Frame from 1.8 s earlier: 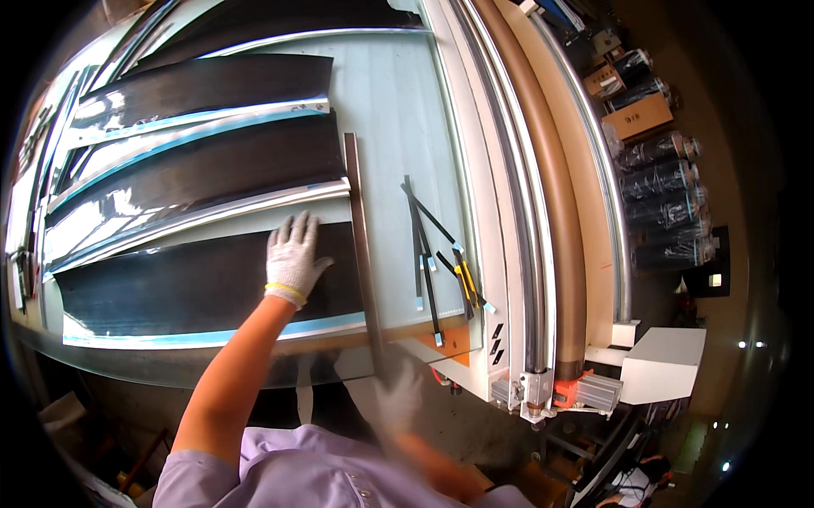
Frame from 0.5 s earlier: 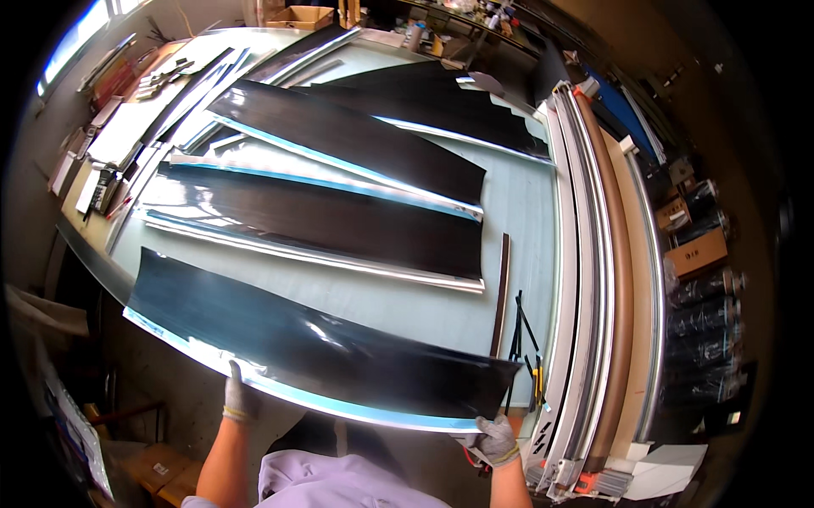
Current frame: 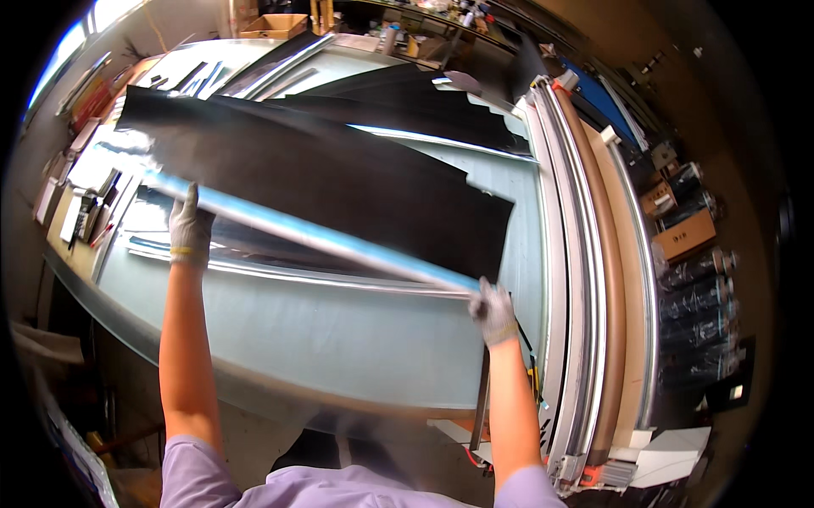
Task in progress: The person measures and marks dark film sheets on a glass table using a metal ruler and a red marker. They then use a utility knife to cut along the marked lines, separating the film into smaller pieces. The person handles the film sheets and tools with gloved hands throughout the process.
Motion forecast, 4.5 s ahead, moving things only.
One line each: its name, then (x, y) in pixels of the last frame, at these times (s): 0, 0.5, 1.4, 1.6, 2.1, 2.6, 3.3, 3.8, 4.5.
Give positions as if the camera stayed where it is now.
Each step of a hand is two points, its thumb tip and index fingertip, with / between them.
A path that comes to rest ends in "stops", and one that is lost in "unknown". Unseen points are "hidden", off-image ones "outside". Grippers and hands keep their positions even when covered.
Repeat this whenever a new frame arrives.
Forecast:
long metal ruler: (483, 375) (483, 375) (483, 375) (495, 338) (489, 361) (465, 363) (473, 369) stops
dark film sheet with blue edge: (324, 193) (364, 154) stops
dark film sheet with blue edge: (280, 251) (310, 239) (324, 347) (327, 346) (346, 352) (352, 353) (367, 350) stops
left hand: (201, 196)/(201, 185) (293, 280)/(302, 255) (300, 400)/(308, 376) (342, 387)/(355, 364) (454, 368)/(467, 336) (454, 347)/(463, 327) (460, 353)/(471, 330) stops
right hand: (487, 283)/(489, 283) (433, 294)/(442, 272) (444, 415)/(452, 407) (475, 414)/(493, 407) (454, 450)/(476, 439) (434, 458)/(455, 446) stops

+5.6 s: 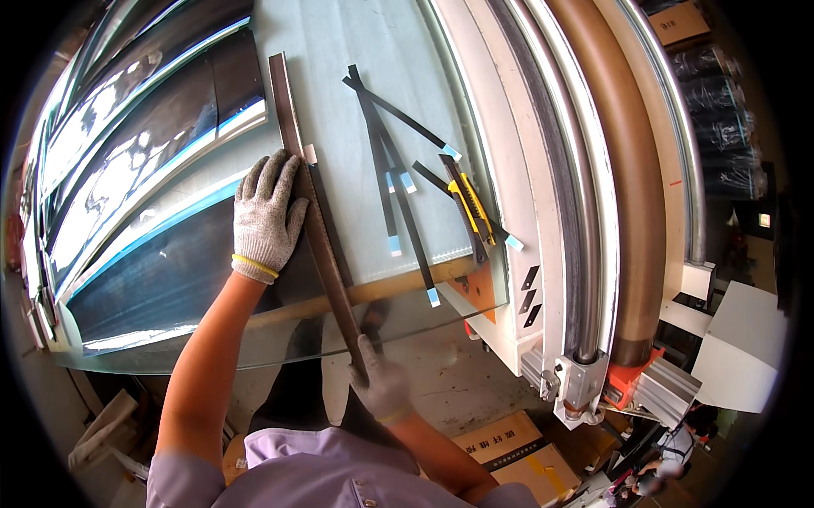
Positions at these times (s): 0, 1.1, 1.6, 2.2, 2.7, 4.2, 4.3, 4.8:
long metal ruler: (312, 222) (311, 221) (311, 221) (311, 220) (313, 224) (328, 231) (327, 230) (333, 225)
yellow utility knife: (468, 203) (468, 203) (468, 203) (468, 203) (468, 203) (469, 196) (467, 197) (324, 162)
left hand: (298, 200)/(293, 158) (295, 199)/(293, 158) (295, 199)/(293, 158) (297, 199)/(292, 158) (305, 209)/(293, 158) (335, 275)/(310, 180) (335, 275)/(310, 180) (340, 275)/(318, 180)
right hand: (352, 365)/(363, 335) (351, 367)/(362, 336) (352, 366)/(364, 336) (351, 364)/(363, 336) (353, 364)/(363, 335) (467, 231)/(494, 202) (466, 231)/(490, 204) (340, 182)/(331, 136)

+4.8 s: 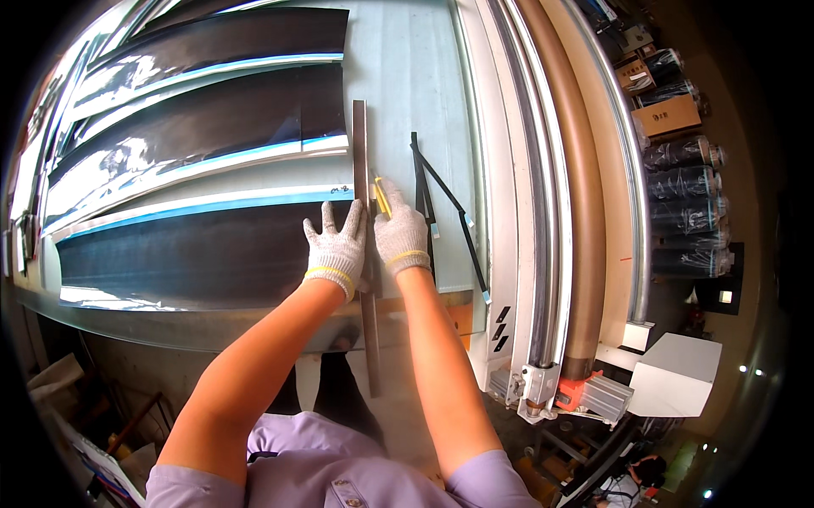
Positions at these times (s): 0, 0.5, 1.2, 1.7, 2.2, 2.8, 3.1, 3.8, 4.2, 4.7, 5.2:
yellow utility knife: (382, 199) (378, 261) (398, 328) (388, 251) (403, 216) (381, 313) (388, 345) (391, 265) (414, 229) (381, 277) (397, 340)
left hand: (361, 288)/(363, 210) (354, 278)/(362, 209) (357, 287)/(357, 210) (353, 270)/(360, 208) unknown
right hand: (383, 217)/(385, 180) (375, 284)/(386, 238) (400, 338)/(404, 301) (388, 267)/(393, 227) (402, 237)/(411, 197) (380, 330)/(386, 291) (391, 367)/(395, 331) (394, 284)/(401, 243) (412, 246)/(423, 208) (374, 297)/(388, 254) (401, 352)/(404, 317)

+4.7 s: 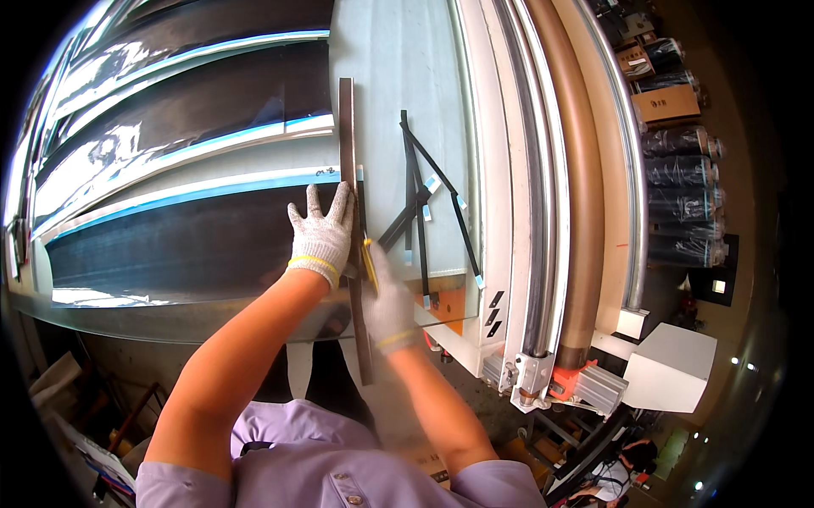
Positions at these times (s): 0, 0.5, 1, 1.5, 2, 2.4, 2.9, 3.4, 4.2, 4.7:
yellow utility knife: (370, 263) (388, 328) (388, 255) (399, 211) (370, 266) (374, 326) (381, 252) (417, 256) (370, 280) (376, 333)
left hand: (341, 250)/(350, 193) (346, 271)/(346, 192) (347, 266)/(349, 190) (347, 275)/(346, 192) (346, 269)/(347, 191) (345, 267)/(347, 194) (346, 265)/(350, 192) (348, 271)/(349, 193) (343, 268)/(345, 191) (348, 274)/(347, 192)
right hand: (364, 283)/(377, 238) (392, 340)/(394, 304) (384, 271)/(395, 230) (394, 227)/(405, 187) (369, 285)/(376, 246) (373, 349)/(382, 313) (381, 273)/(388, 233) (410, 271)/(424, 235) (369, 300)/(376, 262) (378, 356)/(383, 320)

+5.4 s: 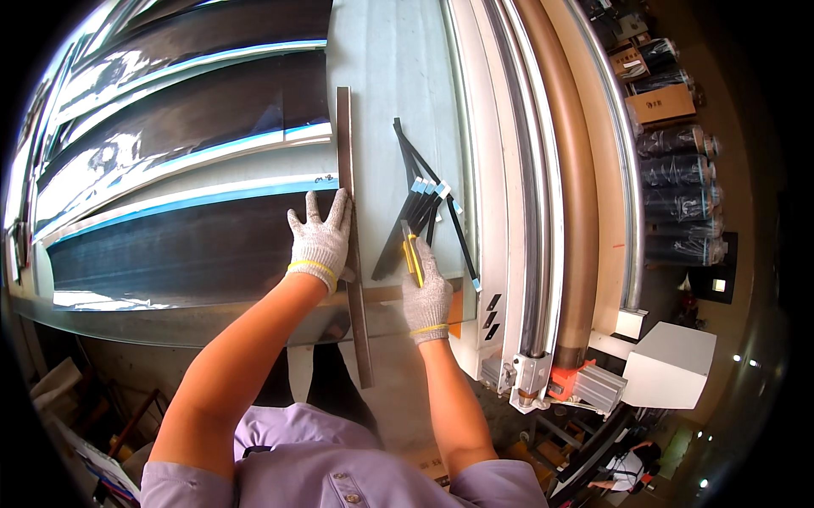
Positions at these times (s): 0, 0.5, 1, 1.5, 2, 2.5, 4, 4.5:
long metal ruler: (351, 239) (349, 233) (346, 225) (313, 236) (313, 236) (313, 236) (384, 205) (371, 175)
yellow utility knife: (412, 258) (422, 222) stops
dark film sheet with blue edge: (193, 248) (193, 248) (191, 244) (176, 288) (180, 293) (145, 135) (189, 42) (189, 42)
right hand: (406, 272)/(420, 235) (429, 245)/(442, 217) (388, 338)/(382, 346) (339, 334)/(340, 340) (358, 341)/(370, 351) (361, 135)/(360, 129) (400, 317)/(413, 303) (384, 334)/(412, 306)

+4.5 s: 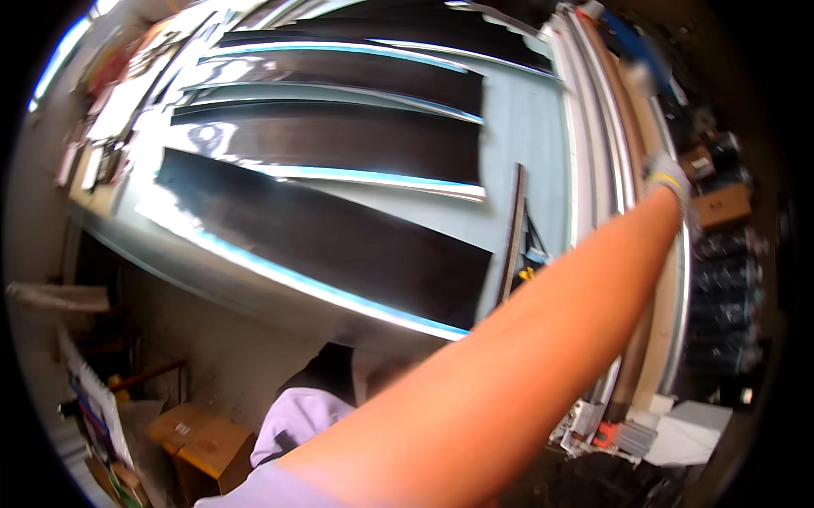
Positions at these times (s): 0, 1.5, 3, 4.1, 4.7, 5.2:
long metal ruler: (515, 248) (499, 281) (494, 275) (494, 276) (494, 274) (497, 281)
dark film sheet with blue edge: (318, 248) (355, 243) (365, 242) stops
left hand: (674, 199)/(666, 188) (478, 282)/(495, 248) (477, 281)/(493, 247) (475, 280)/(491, 246) (476, 280)/(492, 247) (468, 306)/(492, 246)
right hand: (472, 378)/(502, 360) (442, 380)/(470, 365) stops

